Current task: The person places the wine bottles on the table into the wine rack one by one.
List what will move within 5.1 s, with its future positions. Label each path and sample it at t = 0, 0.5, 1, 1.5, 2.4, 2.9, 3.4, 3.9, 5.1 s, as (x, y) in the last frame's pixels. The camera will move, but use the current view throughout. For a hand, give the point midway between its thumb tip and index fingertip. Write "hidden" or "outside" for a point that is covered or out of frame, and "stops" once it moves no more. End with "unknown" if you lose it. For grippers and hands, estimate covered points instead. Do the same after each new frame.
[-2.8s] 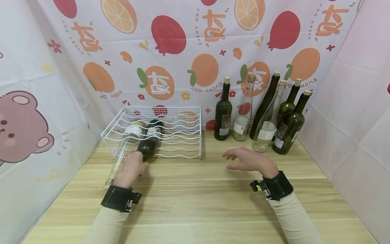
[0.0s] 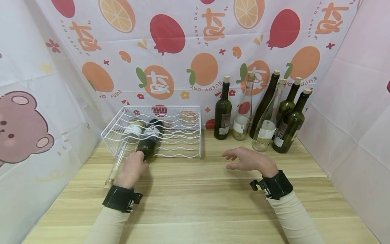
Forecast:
left hand: (132, 164) (132, 164) (131, 164) (131, 164) (155, 157) (176, 162) (183, 169) (186, 175) (186, 176)

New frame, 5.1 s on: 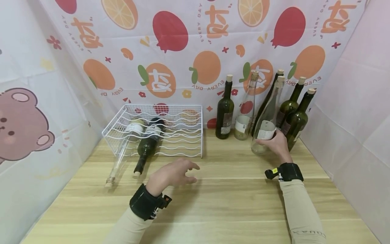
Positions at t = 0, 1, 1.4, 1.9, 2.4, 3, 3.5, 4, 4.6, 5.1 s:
clear corked wine bottle with white label: (268, 122) (232, 135) (223, 148) (216, 154) (209, 162) (197, 163) (179, 162) (168, 161) (161, 161) (163, 158)
left hand: (187, 175) (188, 172) (193, 169) (193, 160) (193, 164) (181, 164) (160, 164) (149, 163) (141, 164) (144, 162)
right hand: (253, 135) (232, 146) (226, 157) (220, 165) (217, 170) (215, 162) stops

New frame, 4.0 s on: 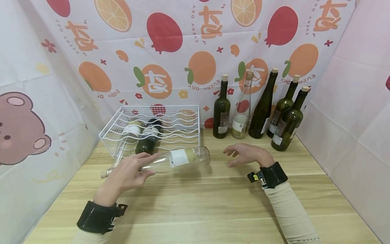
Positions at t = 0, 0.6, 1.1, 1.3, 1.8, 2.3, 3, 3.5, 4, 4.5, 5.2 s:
clear corked wine bottle with white label: (165, 161) (158, 161) (160, 158) (162, 156) (166, 151) (167, 146) (166, 143) stops
left hand: (146, 164) (138, 165) (142, 163) (145, 160) (150, 158) (151, 155) (151, 152) (151, 156) (156, 154) (156, 153) (155, 156)

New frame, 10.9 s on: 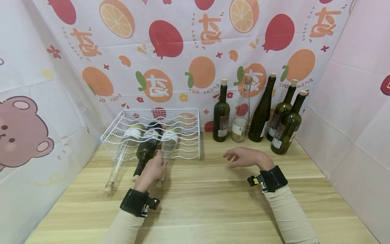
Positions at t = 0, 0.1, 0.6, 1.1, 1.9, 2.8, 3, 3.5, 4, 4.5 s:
right hand: (215, 163) (215, 163) (214, 163) (214, 163) (215, 163) (225, 156) (233, 152) (264, 150) (276, 150) (272, 140)

